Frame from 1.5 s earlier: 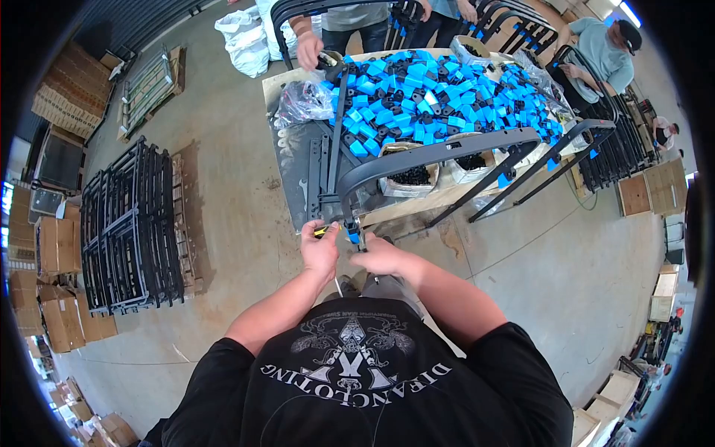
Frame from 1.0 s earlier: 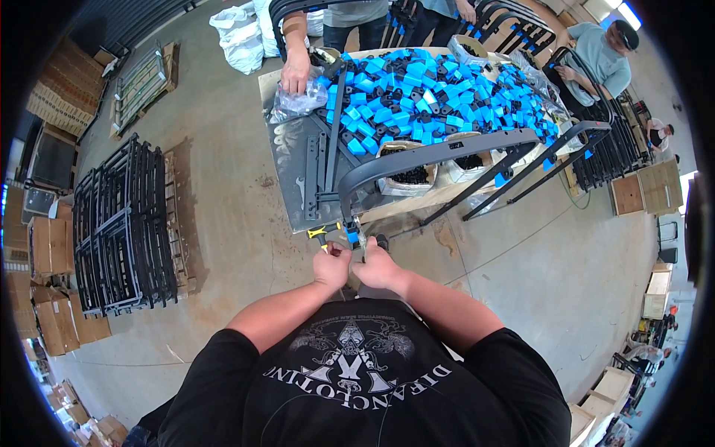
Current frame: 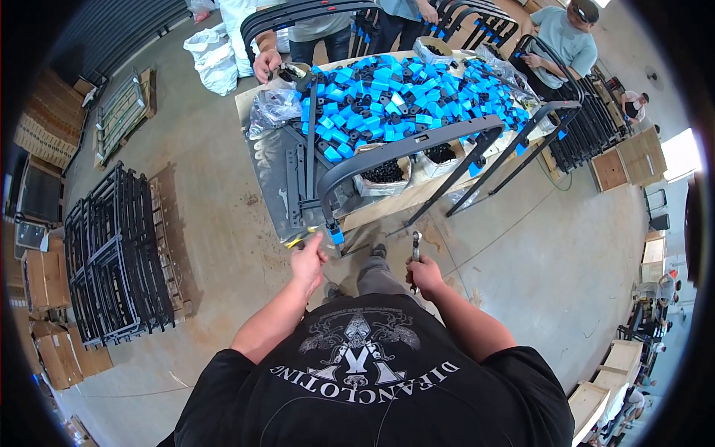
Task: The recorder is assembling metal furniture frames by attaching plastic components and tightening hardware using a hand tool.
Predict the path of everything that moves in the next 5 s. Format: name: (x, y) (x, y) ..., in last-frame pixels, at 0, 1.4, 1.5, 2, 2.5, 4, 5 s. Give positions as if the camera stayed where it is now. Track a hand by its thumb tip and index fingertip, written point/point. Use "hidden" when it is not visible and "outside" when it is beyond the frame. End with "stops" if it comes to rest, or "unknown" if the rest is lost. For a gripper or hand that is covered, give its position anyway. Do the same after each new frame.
yellow and black T-handle hex key: (297, 241) (493, 169) (493, 161) (480, 164) (482, 162) stops
silver ratchet wrench: (416, 255) (452, 189) (455, 190) (474, 190) stops
left hand: (322, 233)/(317, 243) (461, 182)/(447, 174) (464, 179)/(446, 170) (479, 174)/(468, 171) (486, 170)/(480, 169) (482, 179)/(481, 186) (478, 183)/(474, 187)
right hand: (409, 265)/(409, 263) (490, 176)/(486, 173) (490, 165)/(486, 163) (478, 157)/(473, 164) (479, 155)/(475, 162) (482, 154)/(480, 168) (477, 159)/(482, 166)

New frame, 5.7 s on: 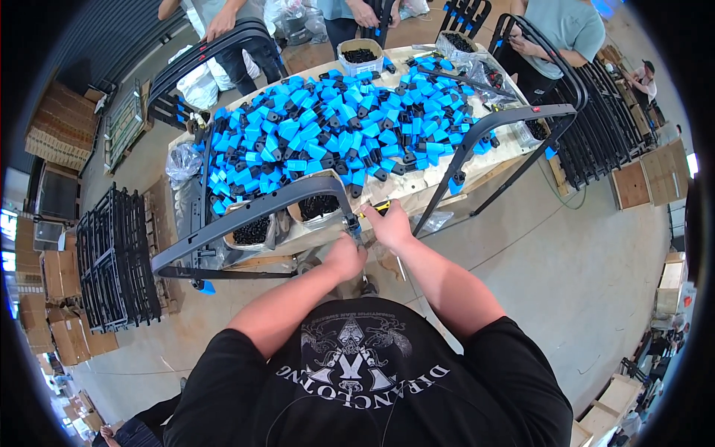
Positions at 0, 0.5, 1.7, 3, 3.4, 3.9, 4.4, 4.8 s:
black U-shaped metal frame: (239, 216) (239, 216) (239, 216) (239, 216) (248, 222) (261, 233) (258, 237) (257, 240)
yellow and black T-handle hex key: (381, 208) (383, 207) (377, 207) (272, 244) (255, 221) stops
silver ratchet wrench: (359, 246) (354, 247) (339, 250) hidden hidden (234, 226) stops
left hand: (362, 249)/(354, 248) (360, 239)/(361, 247) (350, 251)/(342, 247) (234, 303)/(232, 298) (224, 288)/(218, 287) (217, 274)/(214, 275) (217, 291)/(213, 299) (204, 283)/(215, 289)
right hand: (364, 208)/(386, 211) (365, 210)/(387, 210) (378, 238)/(395, 219) (287, 256)/(295, 241) (284, 253)/(288, 247) (354, 220)/(373, 212) (354, 228)/(365, 227) (362, 221)/(361, 224)

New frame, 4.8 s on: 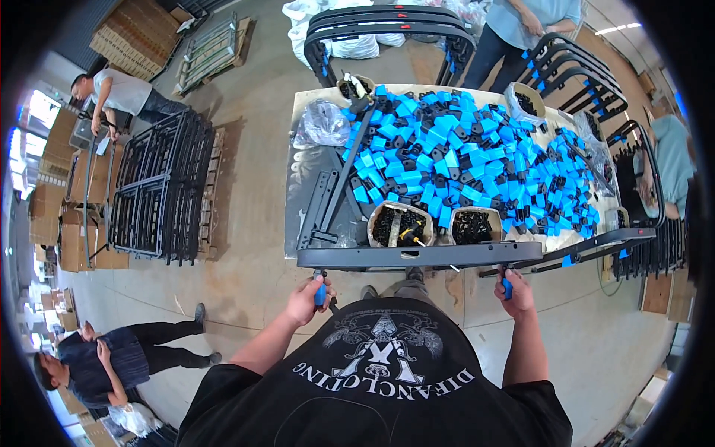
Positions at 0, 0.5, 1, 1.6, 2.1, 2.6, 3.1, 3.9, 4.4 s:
black U-shaped metal frame: (419, 257) (422, 257) (418, 262) (421, 248) (416, 238) (433, 255) stops
small red and black plastic insert: hidden hidden hidden hidden hidden hidden hidden (336, 118) (374, 252)
left hand: (320, 275)/(327, 284) (337, 281)/(321, 274) (335, 286)/(323, 267) (333, 274)/(326, 261) (333, 282)/(319, 267) (310, 171)/(311, 165) (334, 137)/(327, 126) (335, 132)/(334, 123) (376, 257)/(385, 239)
right hand: (508, 270)/(503, 271) (496, 271)/(504, 267) (487, 282)/(497, 271) (491, 275)/(512, 256) (422, 155)/(428, 146) (406, 191)/(408, 188) (405, 201)/(408, 198) (405, 200)/(407, 196) (403, 190)/(407, 184)

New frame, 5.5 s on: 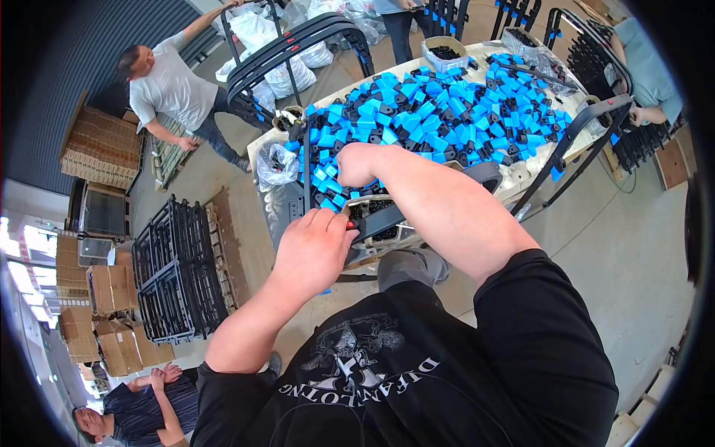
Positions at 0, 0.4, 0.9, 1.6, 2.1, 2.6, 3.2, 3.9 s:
black U-shaped metal frame: (384, 218) (384, 218) (384, 218) (412, 265) (514, 246) (636, 179) (630, 136) (617, 131)
small red and black plastic insert: (351, 226) (351, 229) (354, 231) (383, 265) (467, 257) (619, 176) (627, 136) hidden
left hand: (351, 238)/(343, 226) (358, 248)/(343, 216) (350, 256)/(328, 212) (324, 279)/(313, 273) (387, 280)/(376, 283) (603, 211)/(596, 206) (610, 158)/(603, 155) (542, 225)/(533, 211)
right hand: (346, 181)/(351, 178) (342, 184)/(351, 180) (349, 184)/(359, 177) (370, 209)/(379, 200) (582, 226)/(568, 226) (677, 177)/(670, 168) (560, 345)/(559, 351) (572, 278)/(571, 283)

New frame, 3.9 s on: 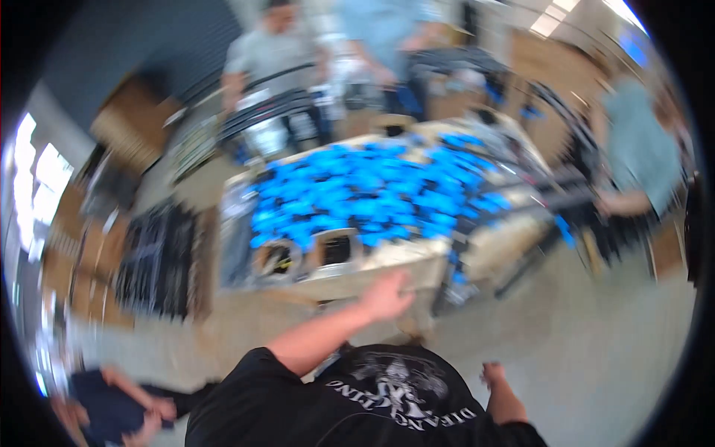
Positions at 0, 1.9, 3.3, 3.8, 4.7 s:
black U-shaped metal frame: hidden hidden (88, 267) (50, 260) (44, 185)
left hand: (404, 299)/(400, 284) (170, 366)/(174, 372) (117, 321)/(116, 322) (109, 326)/(110, 330) (146, 309)/(147, 308)
right hand: (481, 362)/(482, 366) (210, 277)/(214, 275) (127, 267)/(134, 268) (104, 266)/(108, 266) (92, 304)/(99, 306)

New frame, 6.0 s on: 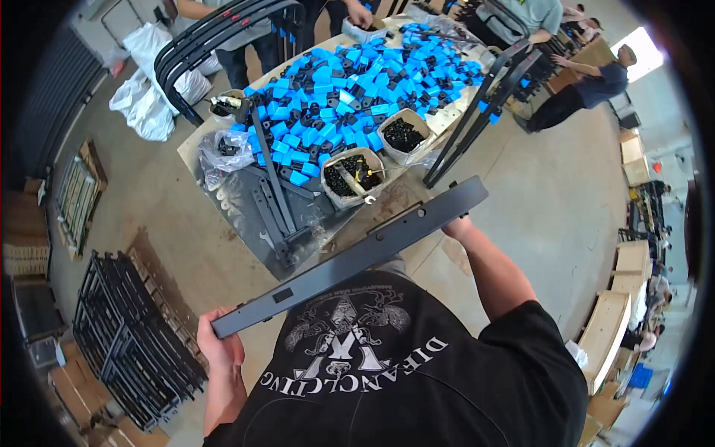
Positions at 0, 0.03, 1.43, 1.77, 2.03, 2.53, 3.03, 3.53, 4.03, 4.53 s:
black U-shaped metal frame: (357, 257) (365, 249) (377, 170) stops
blue and black plastic connector: hidden hidden hidden hidden hidden hidden hidden (400, 91) (442, 149) (452, 192)
small black fasteners: hidden hidden hidden hidden hidden (379, 152) (414, 113) hidden hidden hidden
left hand: (207, 314)/(217, 318) (212, 315)/(224, 319) (337, 307)/(334, 304) (380, 302)/(375, 299) (390, 309)/(383, 309) (404, 309)/(400, 307) (396, 303)/(394, 303) (389, 303)/(388, 307) (343, 198)/(338, 199) (344, 197)/(338, 194)
right hand: (435, 209)/(432, 208) (432, 203)/(429, 202) (459, 150)/(455, 149) (415, 116)/(410, 113) (391, 149)/(379, 150) (393, 149)/(388, 152) (406, 101)/(412, 109) (400, 93)/(406, 99) (446, 149)/(446, 153) (455, 199)/(454, 201)

